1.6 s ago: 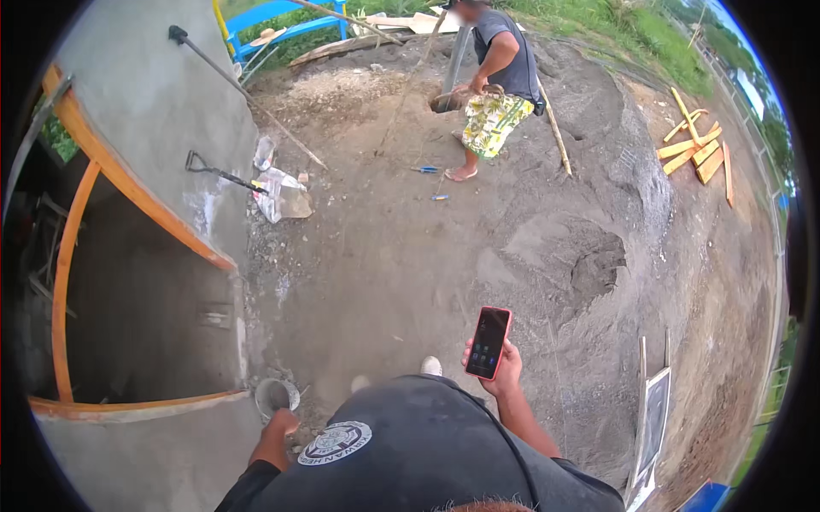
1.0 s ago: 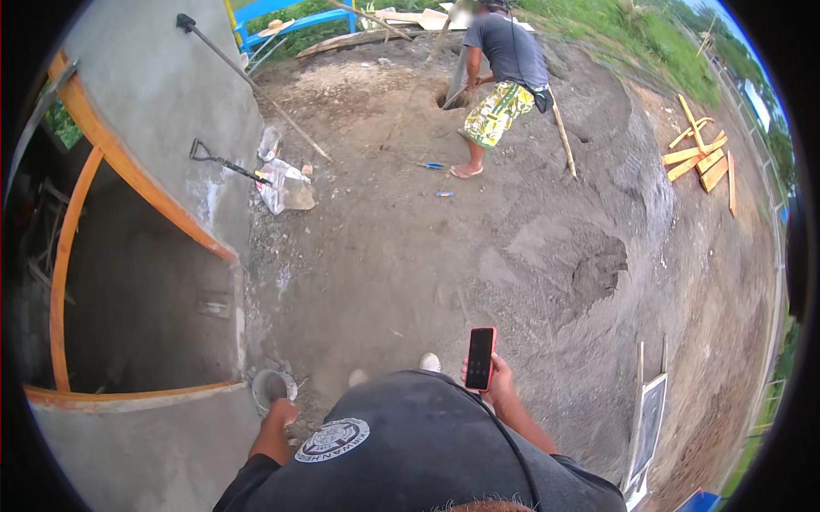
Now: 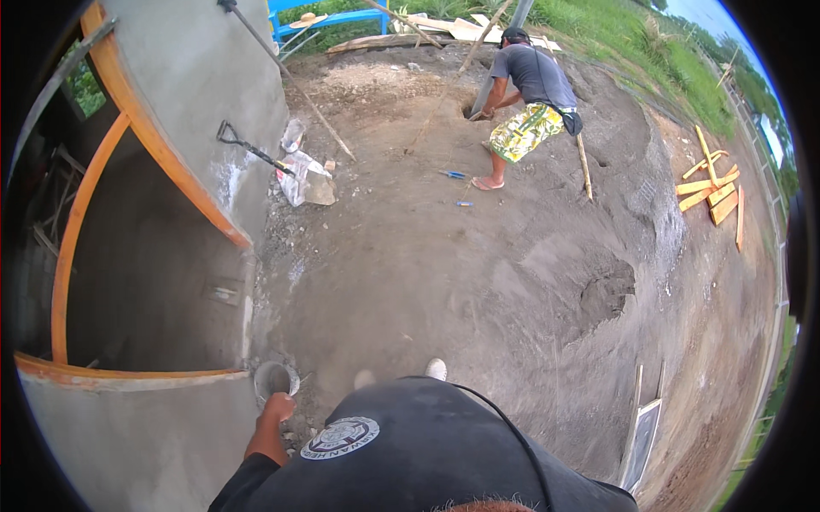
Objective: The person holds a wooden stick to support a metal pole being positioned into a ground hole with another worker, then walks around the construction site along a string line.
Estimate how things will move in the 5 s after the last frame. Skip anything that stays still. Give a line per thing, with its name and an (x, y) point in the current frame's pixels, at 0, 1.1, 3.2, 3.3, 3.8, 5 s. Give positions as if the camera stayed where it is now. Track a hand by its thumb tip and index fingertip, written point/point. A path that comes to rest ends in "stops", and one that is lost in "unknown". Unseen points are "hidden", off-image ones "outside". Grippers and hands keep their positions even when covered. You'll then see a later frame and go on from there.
left hand: (293, 409)/(290, 407) (306, 426)/(302, 427) (320, 269)/(318, 270) (322, 264)/(319, 265) (311, 281)/(314, 282) (343, 107)/(342, 109)
right hand: (496, 397)/(488, 401) (463, 317)/(455, 323) (501, 314)/(497, 320) (500, 299)/(497, 305) (491, 187)/(489, 187) (468, 88)/(468, 92)

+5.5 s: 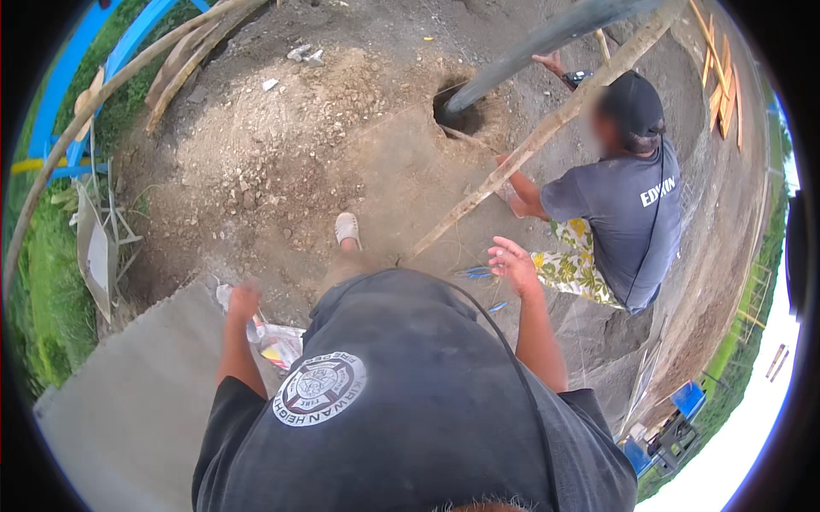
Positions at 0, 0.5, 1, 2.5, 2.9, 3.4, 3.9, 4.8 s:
long thick wooden stick: (538, 134) (538, 134) (538, 134) (648, 130) (646, 104) (657, 95) (676, 77) (685, 113)
left hand: (258, 296)/(255, 290) (270, 209)/(269, 202) (293, 172)/(291, 165) (311, 85)/(310, 84) (324, 85)/(321, 90) (326, 76)/(322, 79) (342, 52)/(338, 52) (387, 0)/(385, 4)
right hand: (500, 256)/(497, 245) (485, 295)/(484, 288) (667, 149)/(670, 134) (666, 12)/(667, 30) (676, 25)/(668, 43) (693, 55)/(672, 63) (716, 106)/(689, 85) (670, 123)/(644, 121)

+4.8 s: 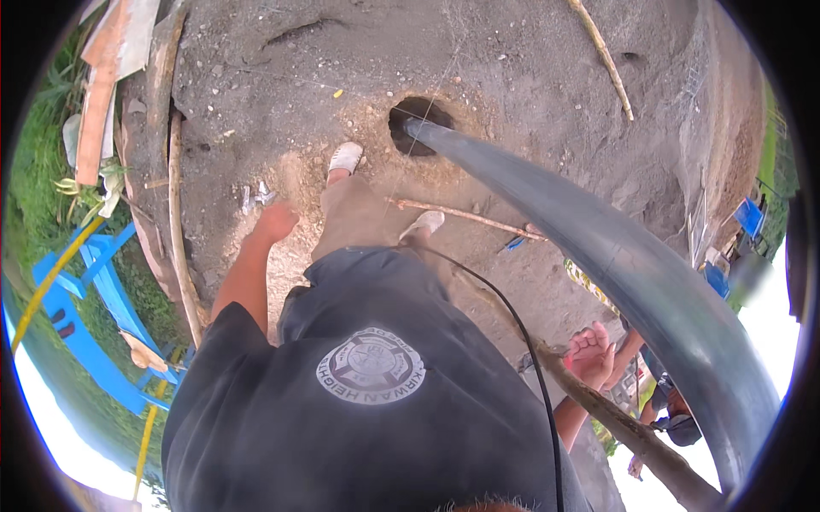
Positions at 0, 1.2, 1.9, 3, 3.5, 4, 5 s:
long thick wooden stick: (596, 403) (574, 391) (578, 397) (582, 396) (588, 405) (638, 359) (372, 212)
left hand: (296, 218)/(295, 210) (273, 160)/(271, 160) (291, 162)/(287, 162) (278, 170)/(277, 167) (454, 109)/(470, 89) unknown
right hand: (617, 346)/(599, 325) (551, 362)/(565, 359) (547, 365)/(560, 361) (547, 365)/(562, 361) (547, 361)/(562, 360) (549, 356)/(559, 355) (499, 294)/(495, 291)

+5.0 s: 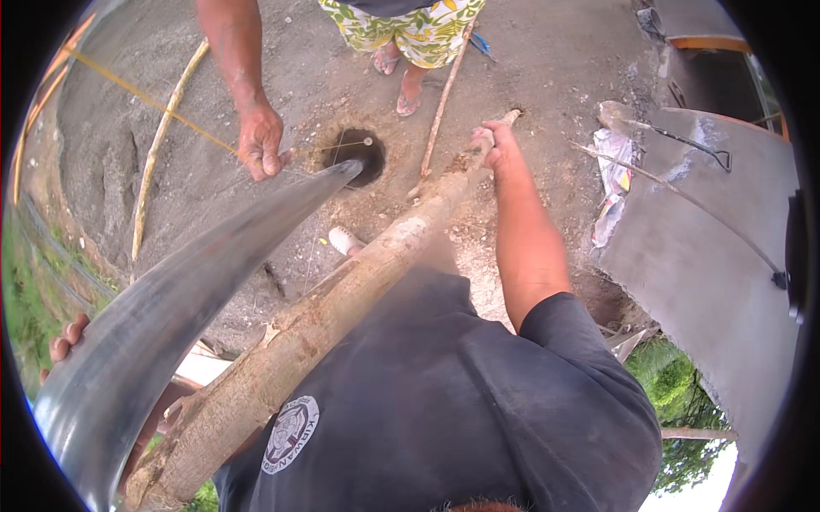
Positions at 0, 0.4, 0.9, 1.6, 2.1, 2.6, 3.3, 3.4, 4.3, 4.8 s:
long thick wooden stick: (352, 292) (301, 302) (293, 112) (359, 289) (360, 276) (396, 264) (422, 236) (426, 234) (445, 231) (497, 148)
left hand: (60, 389)/(54, 294) (68, 420)/(43, 318) (107, 465)/(46, 364) (152, 386)/(119, 323) (330, 370)/(326, 371) (290, 338)/(288, 332) (310, 353)/(308, 351) (307, 350)/(307, 347) (299, 347)/(298, 346) (282, 327)/(280, 324)
right hand: (484, 122)/(480, 127) (484, 120)/(482, 124) (470, 164)/(481, 107) (285, 339)/(252, 309) (294, 311)/(277, 286) (306, 306)/(305, 287) (307, 297)/(302, 278) (306, 298)/(301, 279) (298, 353)/(286, 323) (498, 307)/(514, 290)

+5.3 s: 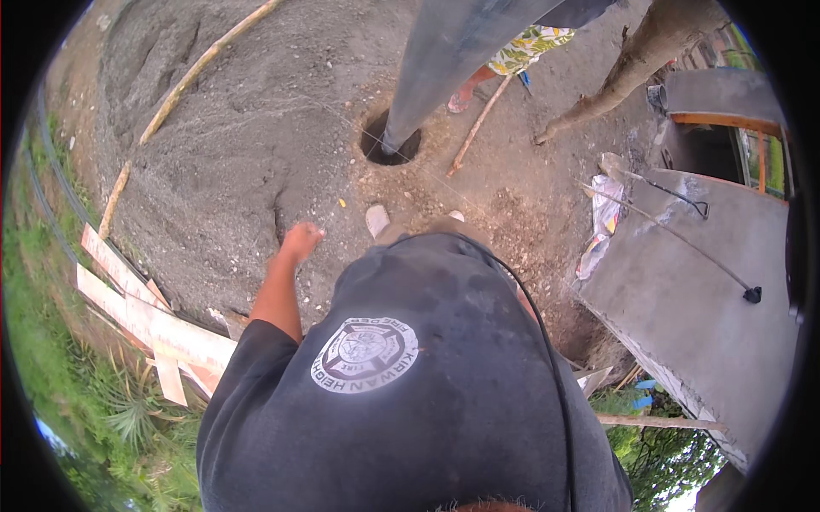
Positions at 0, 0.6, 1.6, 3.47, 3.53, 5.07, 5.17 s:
left hand: (320, 233)/(312, 233) (327, 257)/(319, 256) (320, 250)/(312, 247) (327, 237)/(318, 237) (326, 239)/(318, 238) (329, 222)/(321, 223) (330, 222)/(321, 223)
right hand: (507, 300)/(508, 296) (546, 258)/(546, 249) (530, 282)/(530, 275) (516, 284)/(517, 278) (513, 284)/(513, 278) (509, 277)/(512, 274) (509, 276)/(512, 273)

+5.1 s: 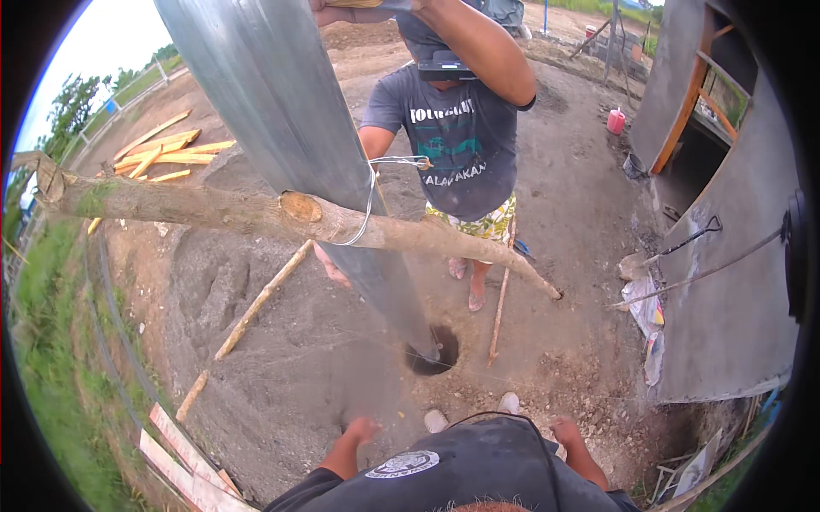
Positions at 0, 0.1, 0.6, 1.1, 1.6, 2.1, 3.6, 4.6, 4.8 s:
left hand: (380, 428)/(375, 430) (381, 428)/(375, 430) (385, 425)/(379, 427) (385, 426)/(380, 425) (384, 433)/(380, 432) (382, 435)/(375, 435) (486, 384)/(474, 382) (497, 364)/(489, 369) (501, 372)/(491, 375)
right hand: (549, 429)/(553, 426) (550, 429)/(553, 424) (552, 428)/(555, 423) (552, 431)/(553, 427) (553, 439)/(555, 434) (553, 451)/(554, 447) (632, 435)/(632, 431) (637, 350)/(636, 351) (632, 340)/(629, 340)

